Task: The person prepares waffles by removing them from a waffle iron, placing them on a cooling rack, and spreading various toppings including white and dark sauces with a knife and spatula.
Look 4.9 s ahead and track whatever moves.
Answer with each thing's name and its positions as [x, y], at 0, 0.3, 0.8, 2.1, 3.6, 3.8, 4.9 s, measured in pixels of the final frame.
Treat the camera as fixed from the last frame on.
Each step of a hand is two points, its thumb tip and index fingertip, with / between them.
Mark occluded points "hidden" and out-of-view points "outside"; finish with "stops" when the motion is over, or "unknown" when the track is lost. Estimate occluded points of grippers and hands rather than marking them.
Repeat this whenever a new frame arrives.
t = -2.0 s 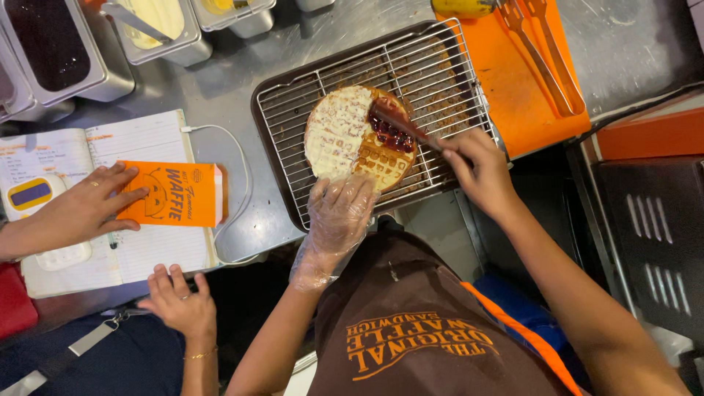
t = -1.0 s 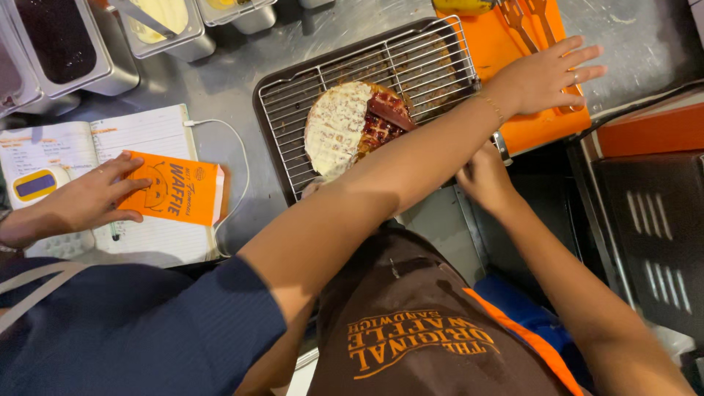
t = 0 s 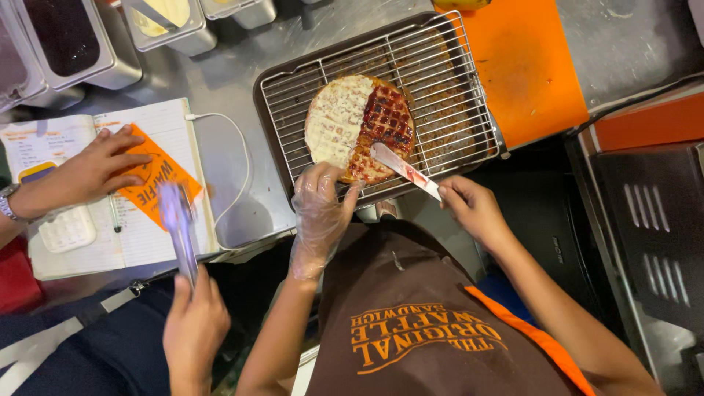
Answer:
round waffle: [359, 130] [361, 127] [347, 128] [347, 128] [347, 128] [347, 128] [334, 125]
metal spreading spatula: [409, 173] [415, 174] [320, 90] hidden [368, 176] [379, 159] [351, 185]
left hand: [361, 183]/[342, 168] [360, 186]/[340, 169] [307, 173]/[274, 152] [245, 169]/[228, 152] [294, 177]/[286, 162] [294, 176]/[286, 163] [287, 174]/[282, 159]
right hand: [445, 192]/[438, 193] [455, 191]/[449, 196] [374, 117]/[370, 116] outside [409, 196]/[399, 180] [420, 187]/[404, 169] [395, 209]/[385, 192]

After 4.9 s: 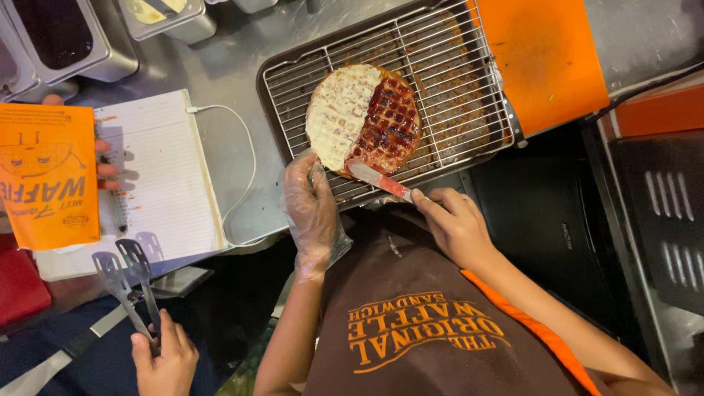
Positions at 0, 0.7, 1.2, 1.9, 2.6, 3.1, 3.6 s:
round waffle: [363, 121] [372, 120] [383, 126] [361, 133] hidden hidden hidden
metal spreading spatula: [383, 183] [437, 178] [444, 175] outside hidden hidden hidden
left hand: [318, 171]/[314, 156] [331, 97]/[333, 95] [369, 134]/[385, 112] [346, 139]/[345, 92] [156, 246]/[142, 230] [132, 251]/[123, 236] [122, 253]/[103, 236]
right hand: [427, 208]/[418, 190] [479, 211]/[468, 193] [484, 208]/[478, 189] [388, 40]/[377, 24] outside/[22, 74] outside [66, 52]/[54, 52]

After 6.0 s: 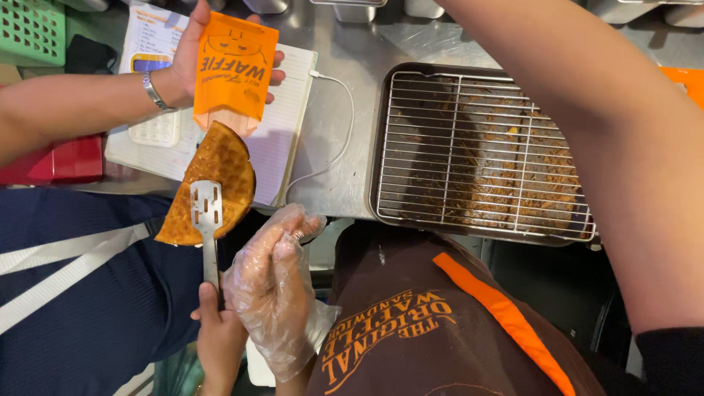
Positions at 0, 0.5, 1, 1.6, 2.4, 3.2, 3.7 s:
left hand: [279, 238]/[282, 217] [303, 229]/[307, 206] [360, 204]/[387, 168] [531, 201]/[576, 221] [494, 281]/[535, 266] [511, 245]/[496, 243] [481, 258]/[491, 231]

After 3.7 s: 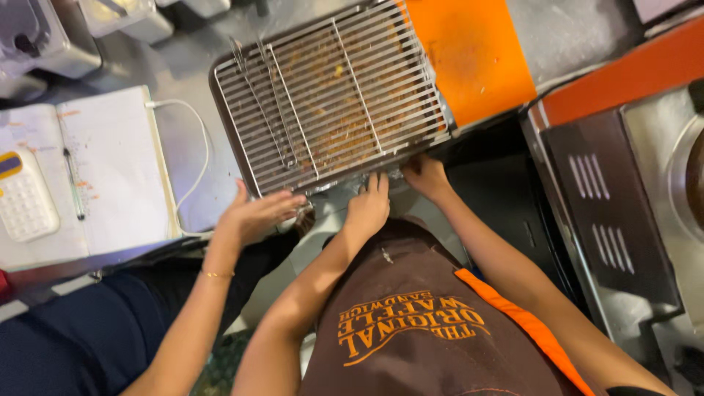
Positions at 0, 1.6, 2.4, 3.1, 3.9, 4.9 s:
right hand: [403, 167]/[411, 162] outside outside [402, 144]/[404, 132] [367, 178]/[335, 135] [383, 116]/[383, 68]

